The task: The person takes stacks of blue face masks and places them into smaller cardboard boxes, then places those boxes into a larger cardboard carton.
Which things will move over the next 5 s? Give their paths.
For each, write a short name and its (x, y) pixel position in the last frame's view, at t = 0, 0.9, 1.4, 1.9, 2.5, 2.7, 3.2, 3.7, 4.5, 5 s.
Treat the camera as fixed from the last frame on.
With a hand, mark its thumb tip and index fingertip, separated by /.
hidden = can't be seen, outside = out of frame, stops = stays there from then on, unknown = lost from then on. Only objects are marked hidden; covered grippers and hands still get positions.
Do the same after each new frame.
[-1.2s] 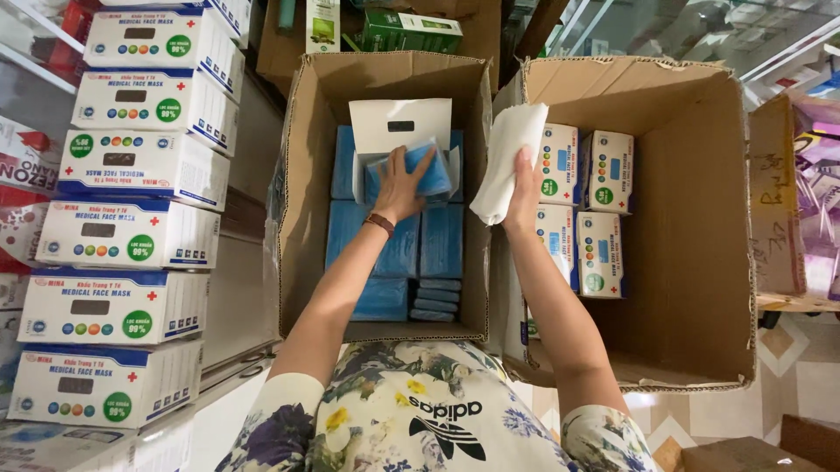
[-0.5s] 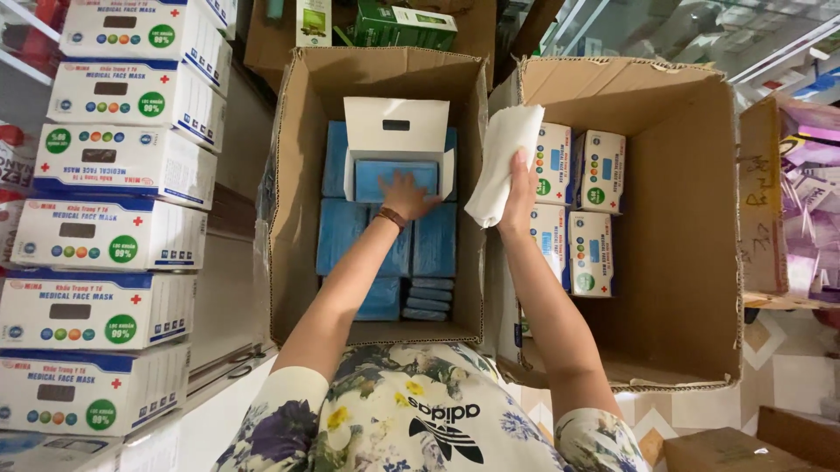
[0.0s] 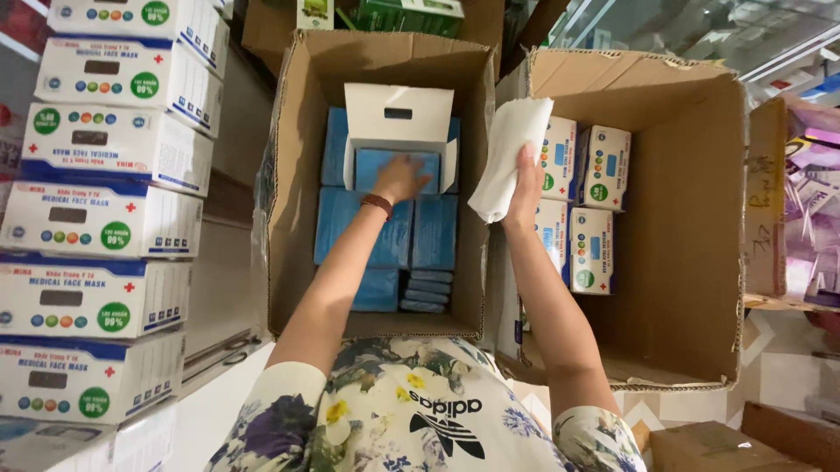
white cloth: (508, 156) (501, 157) (501, 155) (502, 159) (444, 185) (419, 197) (356, 257) (392, 162) (433, 230) (414, 205)
wrapped stack of blue face masks: (396, 172) (379, 189) stops
wrapped stack of blue face masks: (373, 290) (373, 290) (359, 299) (365, 299) (391, 201) (382, 225) (359, 199) (377, 245) (374, 203) (333, 222)
left hand: (430, 177)/(422, 174) (374, 300)/(374, 287) (369, 306)/(370, 293) (371, 295)/(370, 289) (383, 187)/(366, 183) (382, 196)/(367, 163) (318, 186)/(389, 172) (357, 200)/(405, 181) (306, 185)/(330, 150) (300, 189)/(357, 163)
right hand: (529, 147)/(512, 141) (521, 147)/(506, 138) (519, 146)/(502, 140) (522, 151)/(507, 141) (439, 190)/(453, 149) (414, 204)/(419, 163) (341, 303)/(335, 257) (376, 192)/(391, 138) (419, 234)/(404, 197) (396, 226)/(411, 183)

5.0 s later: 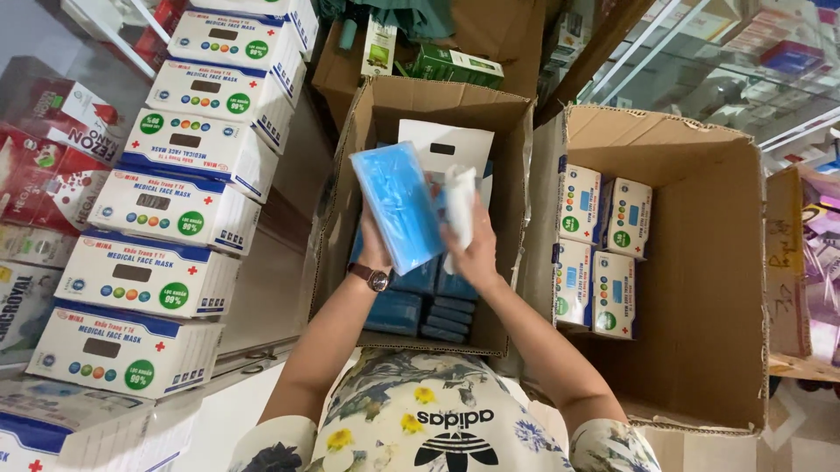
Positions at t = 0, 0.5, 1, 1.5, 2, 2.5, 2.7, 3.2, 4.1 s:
white cloth: (461, 210) (431, 214) (436, 208) (458, 225) (504, 183) (551, 179) (552, 177) (550, 177) (544, 176)
wrapped stack of blue face masks: (398, 207) (409, 215) (421, 228) (415, 186) (404, 152) (455, 166) (448, 178) (443, 191) (438, 195)
left hand: (363, 184)/(414, 168) (381, 192)/(422, 182) (405, 207)/(439, 199) (384, 181)/(381, 155) (386, 164)/(389, 154) (442, 168)/(446, 156) (438, 175)/(452, 165) (440, 178)/(448, 177) (463, 201)/(456, 190)
right hand: (442, 228)/(461, 190) (425, 235)/(430, 199) (414, 264)/(440, 193) (441, 234)/(440, 219) (503, 183)/(503, 179) (558, 173)/(568, 164) (557, 173)/(564, 162) (552, 172)/(552, 166) (543, 172)/(549, 165)

